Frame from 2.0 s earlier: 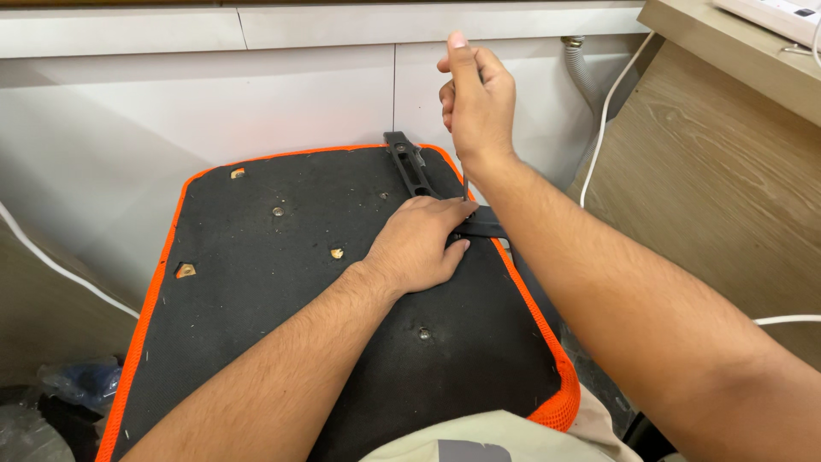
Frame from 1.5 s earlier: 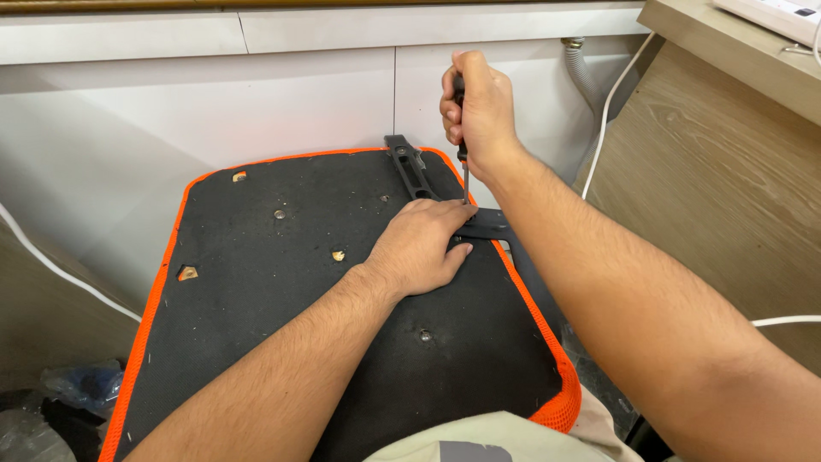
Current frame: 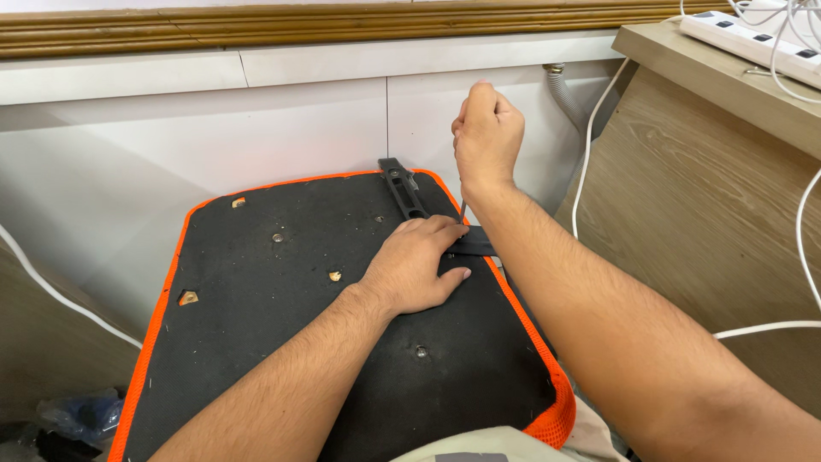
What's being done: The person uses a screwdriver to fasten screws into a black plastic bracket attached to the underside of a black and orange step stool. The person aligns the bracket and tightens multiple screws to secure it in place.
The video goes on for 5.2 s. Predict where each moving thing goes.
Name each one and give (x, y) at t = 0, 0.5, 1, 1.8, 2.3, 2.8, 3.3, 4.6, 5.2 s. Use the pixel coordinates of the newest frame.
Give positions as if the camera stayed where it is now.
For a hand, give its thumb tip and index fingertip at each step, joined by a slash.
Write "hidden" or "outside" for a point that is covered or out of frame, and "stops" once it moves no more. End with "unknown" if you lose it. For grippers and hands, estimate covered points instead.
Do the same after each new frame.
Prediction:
left hand: (465, 274)/(463, 229) (467, 272)/(464, 233) (466, 276)/(464, 234) (464, 276)/(463, 232) (463, 278)/(469, 225) (466, 275)/(470, 224) (473, 284)/(471, 211) (460, 266)/(470, 207) (457, 265)/(467, 217)
right hand: (476, 88)/(466, 121) (470, 91)/(437, 118) (491, 85)/(469, 120) (490, 95)/(478, 114) (489, 93)/(476, 94) (485, 92)/(463, 99) (484, 93)/(453, 106) (466, 83)/(441, 113) (480, 84)/(461, 102)

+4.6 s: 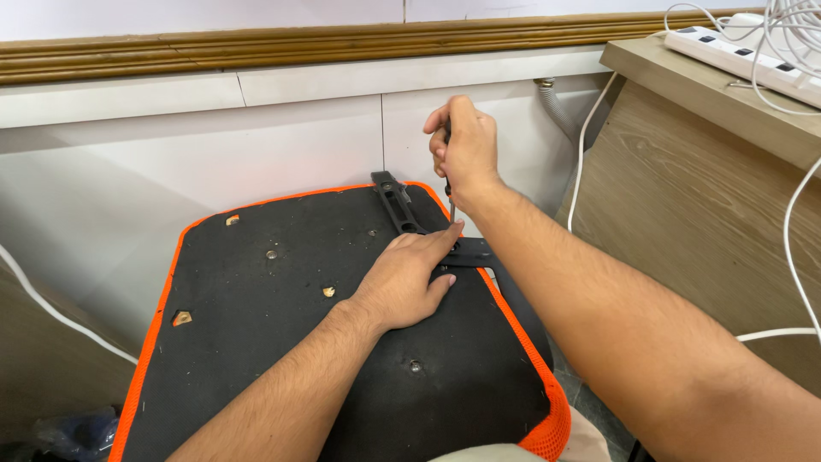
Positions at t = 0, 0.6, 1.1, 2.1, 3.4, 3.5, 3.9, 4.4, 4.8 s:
red and black screwdriver: (450, 180) (458, 182) (462, 176) (436, 189) (457, 179) (454, 181) stops
left hand: (451, 279)/(459, 221) (449, 279)/(457, 231) (448, 278)/(453, 244) stops
right hand: (452, 101)/(429, 130) (465, 102)/(448, 120) (463, 98)/(445, 131) (423, 127)/(423, 158) (454, 105)/(430, 124) (446, 107)/(430, 128) (440, 112)/(429, 131) (454, 102)/(442, 121) (432, 108)/(422, 128)

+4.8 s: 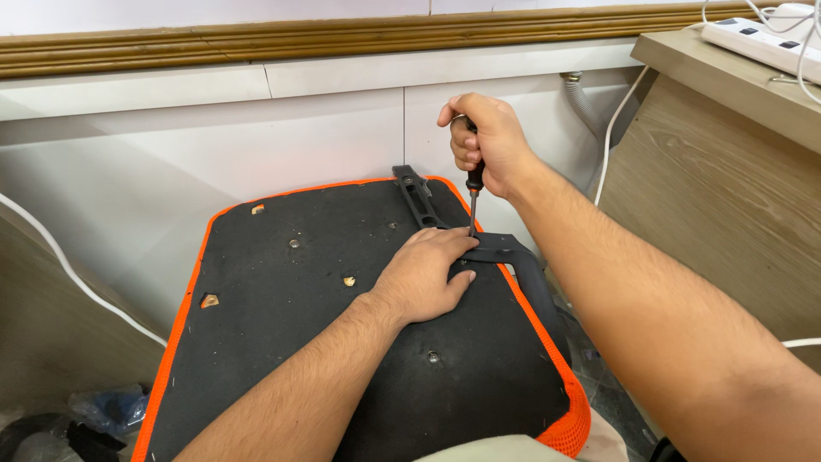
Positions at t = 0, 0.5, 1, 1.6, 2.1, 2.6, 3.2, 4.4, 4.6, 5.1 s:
right hand: (460, 99)/(449, 119) (459, 98)/(433, 118) (486, 100)/(472, 116) (468, 110)/(455, 131) (472, 100)/(460, 135) (455, 103)/(431, 131) (459, 100)/(449, 133) (470, 98)/(452, 127) stops

